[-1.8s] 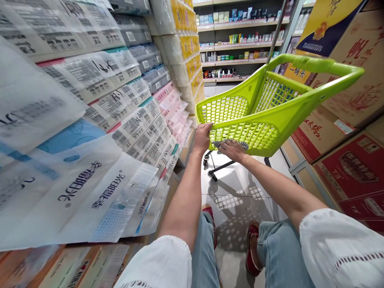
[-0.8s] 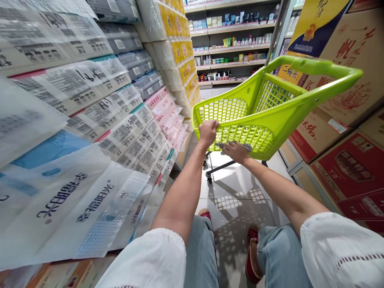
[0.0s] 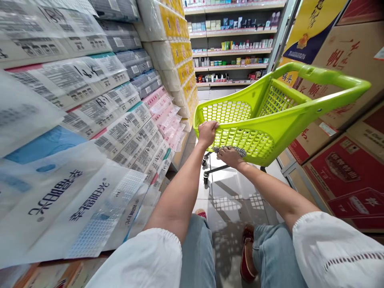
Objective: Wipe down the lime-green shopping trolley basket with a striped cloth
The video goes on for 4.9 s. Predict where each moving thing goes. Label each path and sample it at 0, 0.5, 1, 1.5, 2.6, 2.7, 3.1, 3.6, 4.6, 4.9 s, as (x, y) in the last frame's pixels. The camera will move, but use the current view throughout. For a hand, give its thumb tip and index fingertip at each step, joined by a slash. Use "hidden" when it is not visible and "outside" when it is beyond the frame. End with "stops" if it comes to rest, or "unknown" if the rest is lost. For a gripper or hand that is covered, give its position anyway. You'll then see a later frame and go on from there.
lime-green shopping trolley: (255, 122) (256, 120) (257, 116) (256, 118) (257, 118) (256, 118) (256, 117) (258, 108) (257, 106) (253, 106)
striped cloth: (231, 151) (230, 133) (234, 134) (240, 136) (242, 143) (242, 135) (241, 134) (251, 120) (248, 113) (247, 114)
left hand: (218, 124)/(220, 127) (216, 125)/(220, 126) (217, 123)/(218, 127) (230, 121)/(230, 124) (230, 120)/(230, 122) (230, 120)/(230, 122) (230, 120)/(229, 123) (236, 116)/(234, 121) (231, 117)/(230, 124) (234, 117)/(232, 125)
right hand: (221, 156)/(220, 155) (224, 136)/(221, 132) (229, 137)/(227, 135) (233, 141)/(230, 138) (235, 145)/(233, 144) (237, 135)/(235, 132) (236, 137)/(233, 135) (248, 122)/(245, 116) (245, 119)/(243, 113) (244, 119)/(246, 111)

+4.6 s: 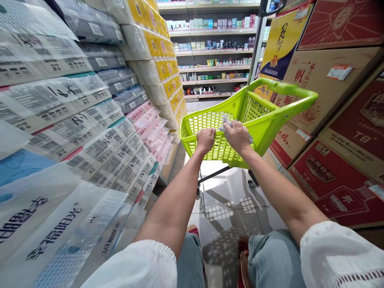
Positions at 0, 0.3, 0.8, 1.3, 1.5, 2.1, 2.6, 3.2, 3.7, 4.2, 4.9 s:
lime-green shopping trolley: (238, 118) (234, 119) (231, 125) (229, 124) (226, 128) (226, 129) (224, 128) (221, 128) stops
striped cloth: (230, 126) (229, 126) (240, 122) (226, 127) (232, 125) (251, 116) (230, 126) (224, 127) (221, 138) (239, 134) (239, 134)
left hand: (215, 130)/(215, 136) (217, 130)/(217, 137) (215, 131)/(214, 138) (210, 133)/(210, 139) (209, 133)/(209, 140) (223, 131)/(222, 137) (220, 131)/(219, 137) (214, 132)/(214, 137) (213, 127)/(214, 135) (217, 128)/(216, 136) (217, 128)/(217, 136)
right hand: (227, 131)/(225, 126) (226, 131)/(228, 124) (236, 129)/(237, 122) (225, 135)/(224, 127) (230, 133)/(231, 125) (247, 126)/(249, 116) (231, 135)/(229, 127) (225, 136)/(222, 129) (217, 146)/(215, 140) (238, 141)/(238, 137) (237, 140)/(238, 134)

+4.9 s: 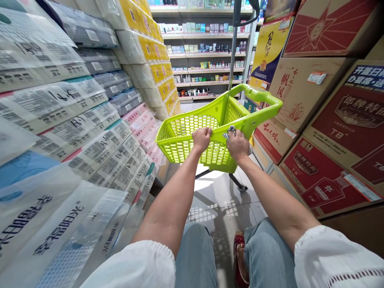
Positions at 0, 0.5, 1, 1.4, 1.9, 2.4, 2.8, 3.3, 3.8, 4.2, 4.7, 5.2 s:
lime-green shopping trolley: (214, 126) (213, 127) (212, 127) (212, 126) (212, 128) (213, 129) (211, 130) (210, 131) (208, 130) (207, 130) (206, 129) (204, 129)
striped cloth: (231, 134) (225, 132) (226, 144) (224, 142) (222, 141) (218, 146) (225, 161) (216, 145) (221, 153) (218, 147) (219, 147) (216, 121)
left hand: (211, 129)/(211, 136) (210, 130)/(209, 137) (210, 129)/(209, 136) (210, 129)/(210, 136) (212, 152)/(211, 149) (209, 151)/(211, 152) (210, 151)/(213, 148) (210, 151)/(211, 150) (210, 150)/(212, 149) (209, 150)/(210, 151) (207, 150)/(209, 149) (211, 126)/(212, 129)
right hand: (230, 139)/(231, 134) (227, 137)/(226, 135) (227, 148)/(227, 145) (227, 145)/(227, 141) (223, 149)/(223, 142) (217, 150)/(215, 147) (217, 165)/(215, 165) (216, 147)/(215, 145) (217, 156)/(216, 155) (216, 149)/(214, 147) (216, 148)/(214, 147) (216, 128)/(213, 121)

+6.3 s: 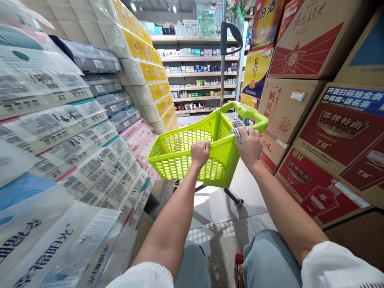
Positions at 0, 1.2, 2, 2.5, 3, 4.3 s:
striped cloth: (239, 130) (230, 144) (227, 140) (225, 153) (223, 157) (236, 132)
left hand: (209, 142)/(209, 150) (224, 134)/(223, 142) (220, 135)/(221, 142) (220, 134)/(220, 142) (219, 134)/(219, 142) (226, 134)/(227, 142)
right hand: (237, 138)/(239, 128) (231, 149)/(231, 142) (228, 144)/(229, 135) (227, 155)/(224, 149) (224, 159)/(221, 154) (235, 136)/(235, 129)

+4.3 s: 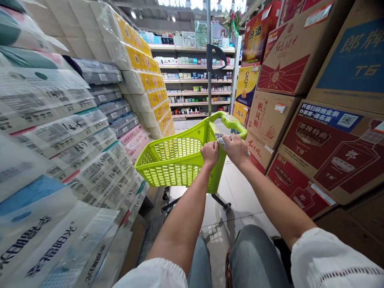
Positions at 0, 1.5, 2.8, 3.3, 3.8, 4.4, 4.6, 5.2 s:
lime-green shopping trolley: (190, 155) (182, 160) (187, 159) (191, 155) (194, 155) (194, 157) stops
striped cloth: (224, 141) (235, 140) (218, 151) (221, 141) (218, 147) (216, 146) (202, 146) (191, 142)
left hand: (216, 142)/(217, 149) (222, 143)/(222, 152) (202, 147)/(203, 155) (203, 146)/(202, 158) (201, 147)/(197, 160) (193, 149)/(191, 162) (182, 151)/(179, 162) (190, 146)/(189, 153)
right hand: (223, 144)/(223, 138) (235, 138)/(232, 133) (215, 150)/(215, 141) (220, 143)/(217, 136) (217, 146)/(215, 139) (215, 145)/(214, 139) (203, 151)/(202, 144) (191, 145)/(193, 140)

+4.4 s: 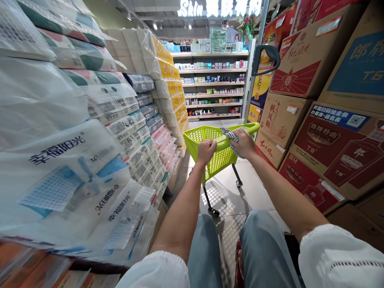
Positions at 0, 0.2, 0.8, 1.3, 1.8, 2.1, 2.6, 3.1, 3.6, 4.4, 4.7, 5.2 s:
lime-green shopping trolley: (215, 147) (214, 148) (214, 150) (214, 150) (212, 151) (212, 151) (211, 151) (213, 150) (210, 149) (210, 148) (209, 149) (205, 152)
striped cloth: (232, 139) (222, 139) (213, 135) (211, 138) (214, 135) (218, 134) (219, 139) (236, 138) (232, 137) (240, 138) (231, 140) (233, 143)
left hand: (215, 141)/(213, 151) (206, 142)/(203, 151) (212, 139)/(210, 145) (210, 140)/(208, 146) (208, 139)/(206, 146) (205, 139)/(203, 147) (202, 136)/(200, 141) (216, 135)/(214, 140) (215, 135)/(214, 141) (211, 135)/(211, 139) (205, 135)/(205, 140) (223, 140)/(220, 147)
right hand: (232, 139)/(230, 133) (222, 142)/(221, 137) (213, 138)/(214, 134) (212, 140)/(214, 135) (215, 137)/(217, 135) (218, 136)/(220, 133) (218, 138)/(220, 136) (235, 136)/(238, 135) (230, 137)/(233, 135) (238, 136)/(239, 135) (230, 139)/(233, 138) (232, 140)/(231, 139)

